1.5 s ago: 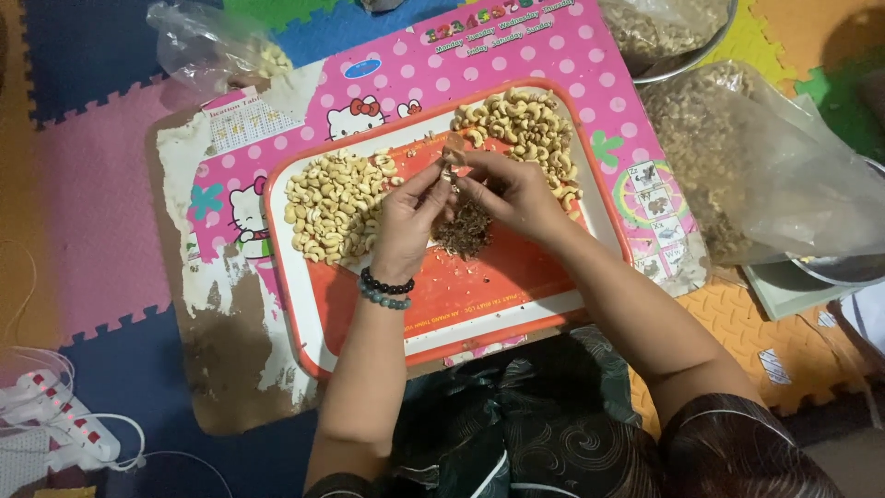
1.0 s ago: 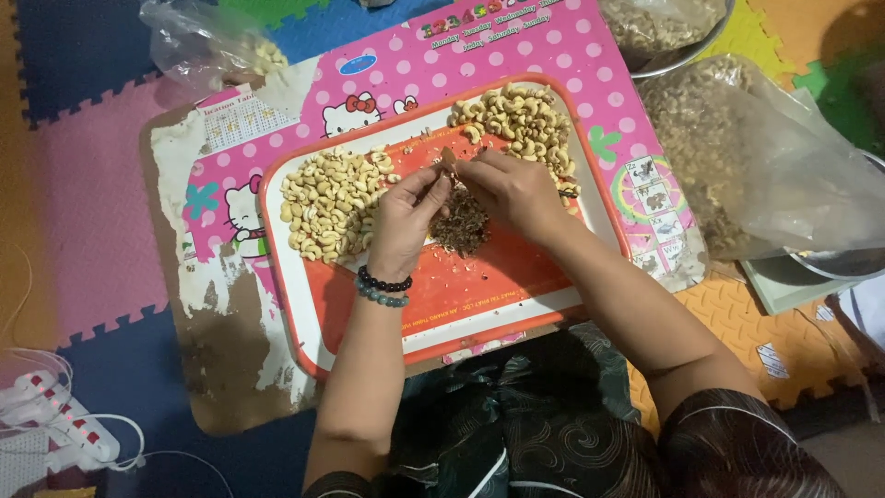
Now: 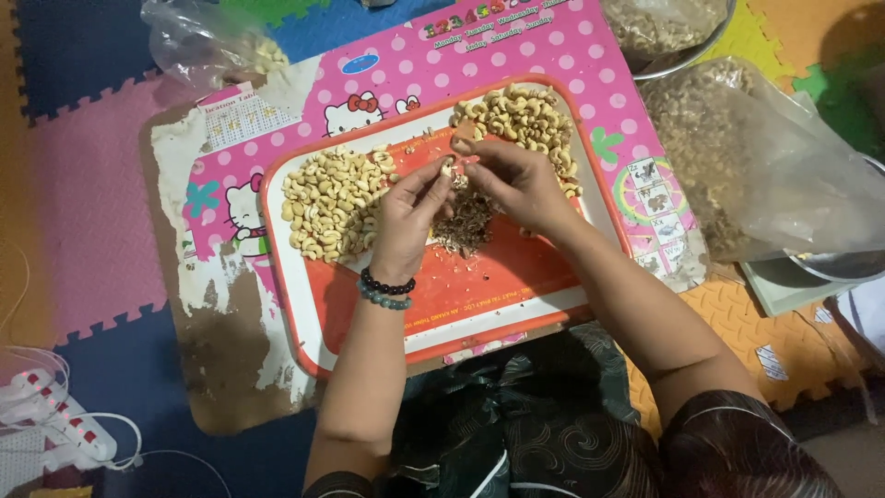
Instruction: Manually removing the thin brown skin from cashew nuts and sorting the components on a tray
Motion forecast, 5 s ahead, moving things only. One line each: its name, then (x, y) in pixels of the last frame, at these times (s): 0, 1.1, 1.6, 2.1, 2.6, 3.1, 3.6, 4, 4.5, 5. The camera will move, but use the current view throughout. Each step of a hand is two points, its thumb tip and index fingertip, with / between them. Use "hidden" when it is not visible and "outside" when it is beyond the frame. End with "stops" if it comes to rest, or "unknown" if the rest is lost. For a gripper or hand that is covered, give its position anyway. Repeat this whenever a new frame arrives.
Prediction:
small peeling knife: (463, 134) (463, 135) (460, 137) (458, 146) (459, 138) (468, 136) (459, 145) (455, 154) (526, 73) (598, 187)
cashew nut: (448, 166) (446, 168) (450, 170) (450, 174) (451, 175) (451, 173) (451, 172) (447, 174) (389, 166) hidden
left hand: (448, 179)/(448, 162) (451, 179)/(440, 158) (447, 183)/(440, 174) (451, 183)/(443, 177) (458, 188)/(446, 178) (457, 183)/(447, 174) (454, 181)/(444, 174) (450, 181)/(440, 175) (407, 181)/(386, 161) (446, 186)/(441, 172)
right hand: (465, 170)/(460, 154) (466, 170)/(459, 152) (465, 181)/(462, 155) (465, 182)/(460, 171) (466, 167)/(459, 159) (474, 164)/(470, 158) (465, 171)/(462, 166) (462, 180)/(459, 175) (523, 130)/(523, 83) (512, 172)/(495, 138)

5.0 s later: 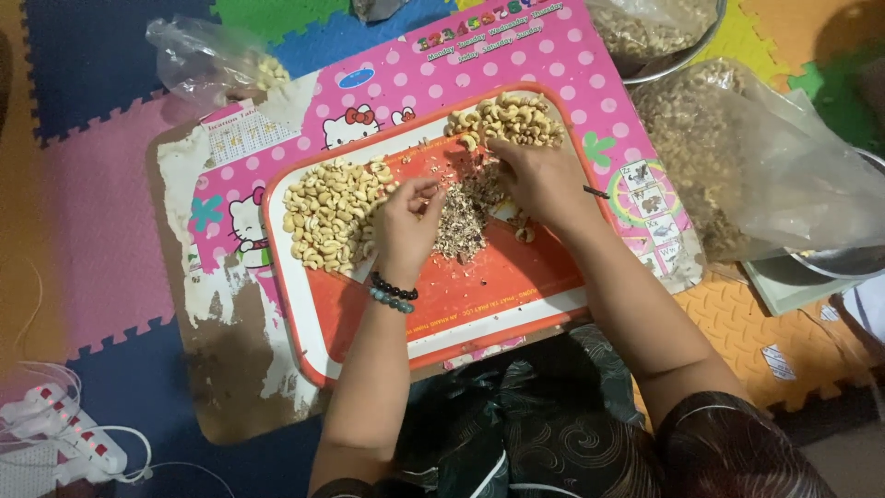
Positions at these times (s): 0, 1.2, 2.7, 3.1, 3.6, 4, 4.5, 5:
small peeling knife: (592, 191) (465, 129) (443, 155) (441, 160) (440, 164) stops
left hand: (443, 194)/(437, 180) (461, 196)/(463, 183) (439, 187)/(434, 175) (443, 189)/(437, 179) stops
right hand: (508, 179)/(490, 146) (454, 187)/(458, 139) (458, 191)/(446, 170) (462, 194)/(447, 174) (463, 189)/(446, 177) stops

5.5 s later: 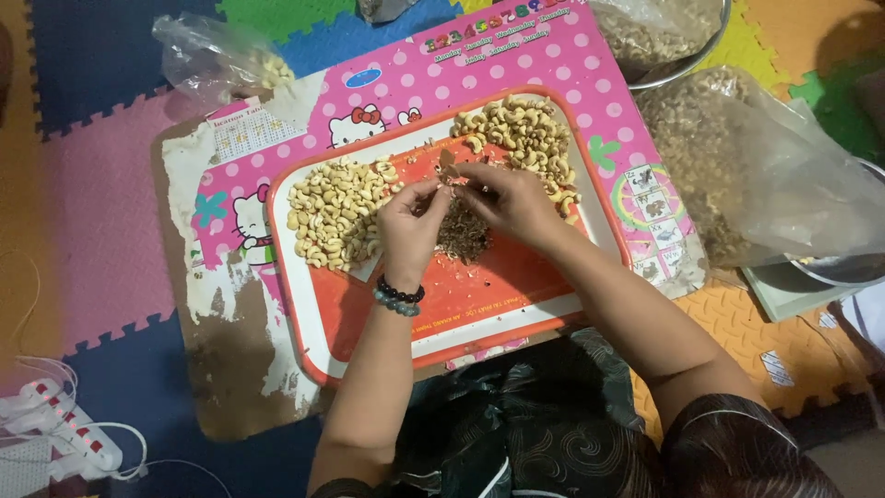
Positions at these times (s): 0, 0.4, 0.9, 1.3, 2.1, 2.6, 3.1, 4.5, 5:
small peeling knife: (447, 160) (444, 170) (444, 159) (445, 166) (463, 136) (470, 130) (459, 120) (443, 152) (439, 164)
cashew nut: (445, 184) (445, 185) (440, 182) (442, 184) (440, 172) (431, 173) hidden hidden hidden
left hand: (447, 190)/(440, 180) (445, 192)/(439, 181) (444, 188)/(436, 179) (443, 190)/(436, 187) (434, 179)/(439, 181) (426, 179)/(429, 182) (429, 186)/(427, 177) stops
right hand: (466, 191)/(454, 171) (466, 182)/(449, 176) (467, 191)/(451, 171) (466, 187)/(451, 174) (465, 167)/(459, 155) (477, 166)/(473, 145) (483, 152)/(460, 119) (456, 191)/(443, 162) (458, 192)/(445, 172)

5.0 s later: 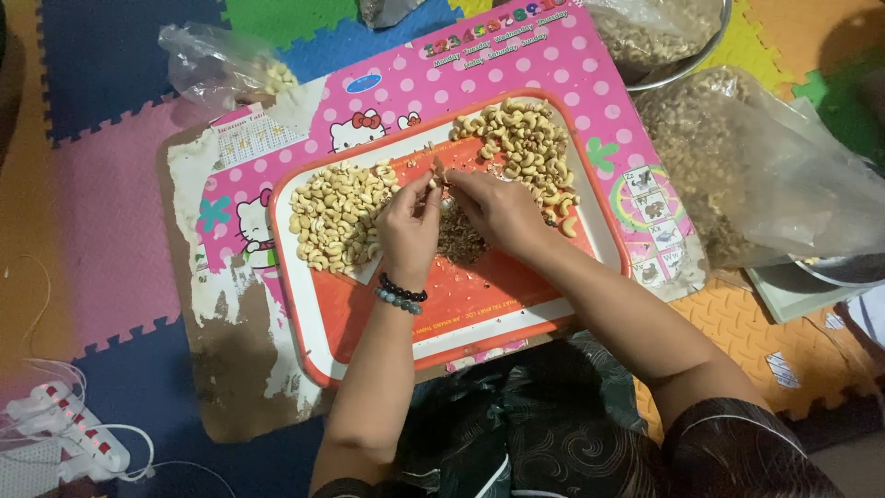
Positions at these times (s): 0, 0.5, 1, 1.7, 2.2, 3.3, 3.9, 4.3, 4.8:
small peeling knife: (438, 167) (458, 133) (442, 153) (452, 145) (444, 161) (444, 154) (504, 92) (460, 82) (464, 96)
cashew nut: (433, 181) (429, 180) (436, 182) (440, 178) (437, 179) (435, 176) (432, 178) (395, 170) hidden
left hand: (436, 191)/(429, 173) (433, 186)/(430, 171) (439, 191)/(431, 177) (441, 184)/(435, 180) (441, 185)/(432, 179) (422, 175)/(431, 187) (425, 176)/(432, 185) (400, 179)/(399, 178) (423, 179)/(416, 160)
right hand: (457, 194)/(445, 175) (463, 178)/(458, 148) (450, 191)/(447, 166) (459, 177)/(453, 162) (463, 185)/(451, 173) (451, 184)/(445, 168) (504, 134)/(497, 112) (487, 116)/(465, 86) (458, 152)/(460, 114)

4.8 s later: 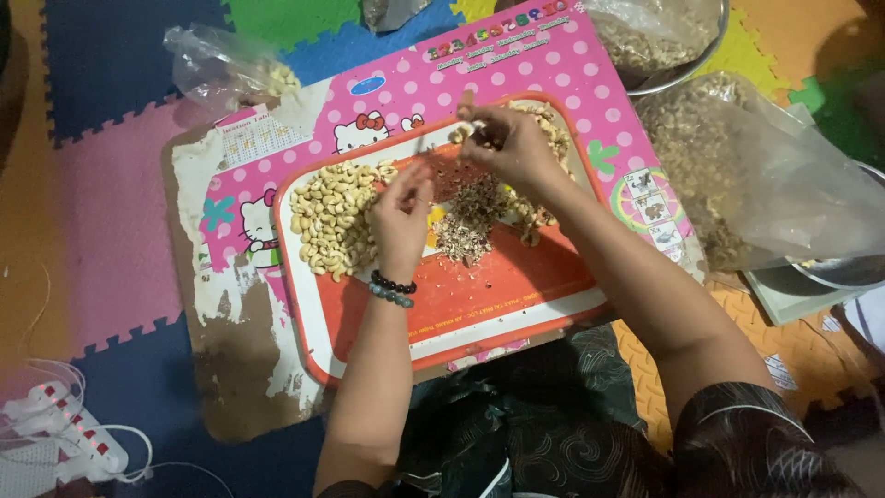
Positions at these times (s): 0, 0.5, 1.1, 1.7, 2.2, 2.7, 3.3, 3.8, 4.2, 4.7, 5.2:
small peeling knife: (467, 100) (467, 123) (453, 145) (442, 162) (440, 167) (443, 161) (438, 169) (505, 90) (474, 126) (444, 143) (451, 147)
cashew nut: (463, 131) (445, 184) (430, 186) (429, 182) (428, 181) (432, 181) (431, 182) (393, 178) hidden hidden hidden
left hand: (426, 181)/(419, 162) (441, 191)/(440, 175) (424, 189)/(431, 173) (424, 185)/(428, 174) (424, 182)/(429, 174) (425, 183)/(431, 175) (429, 186)/(434, 182) (399, 190)/(395, 169) (430, 189)/(431, 173) (444, 191)/(442, 180) (429, 182)/(429, 175)
right hand: (461, 154)/(463, 117) (470, 157)/(463, 131) (461, 181)/(450, 159) (450, 194)/(443, 179) (452, 198)/(442, 184) (451, 184)/(442, 173) (451, 194)/(444, 183) (498, 150)/(505, 101) (487, 165)/(476, 129) (457, 191)/(444, 144) (453, 182)/(446, 158)

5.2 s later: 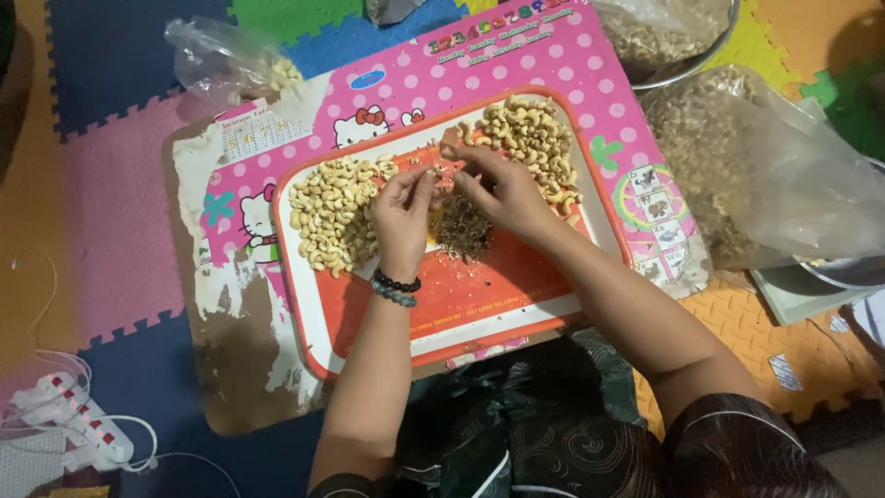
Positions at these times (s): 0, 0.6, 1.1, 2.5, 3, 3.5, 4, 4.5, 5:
small peeling knife: (451, 138) (444, 149) (442, 162) (443, 157) (446, 152) (447, 151) (497, 89) (440, 100) (434, 114)
cashew nut: (436, 173) (439, 171) (439, 176) (440, 174) (443, 175) (444, 175) (397, 172) hidden hidden
left hand: (429, 174)/(429, 167) (432, 179)/(429, 168) (435, 181)/(435, 176) (442, 184)/(432, 174) (446, 182)/(434, 172) (447, 182)/(435, 170) (403, 180)/(396, 165) (428, 186)/(421, 166) (426, 182)/(420, 165)
right hand: (452, 175)/(446, 150) (454, 183)/(447, 164) (462, 178)/(446, 169) (458, 186)/(446, 169) (459, 187)/(449, 171) (460, 187)/(452, 171) (493, 146)/(494, 99) (465, 114)/(446, 99) (459, 133)/(443, 119)

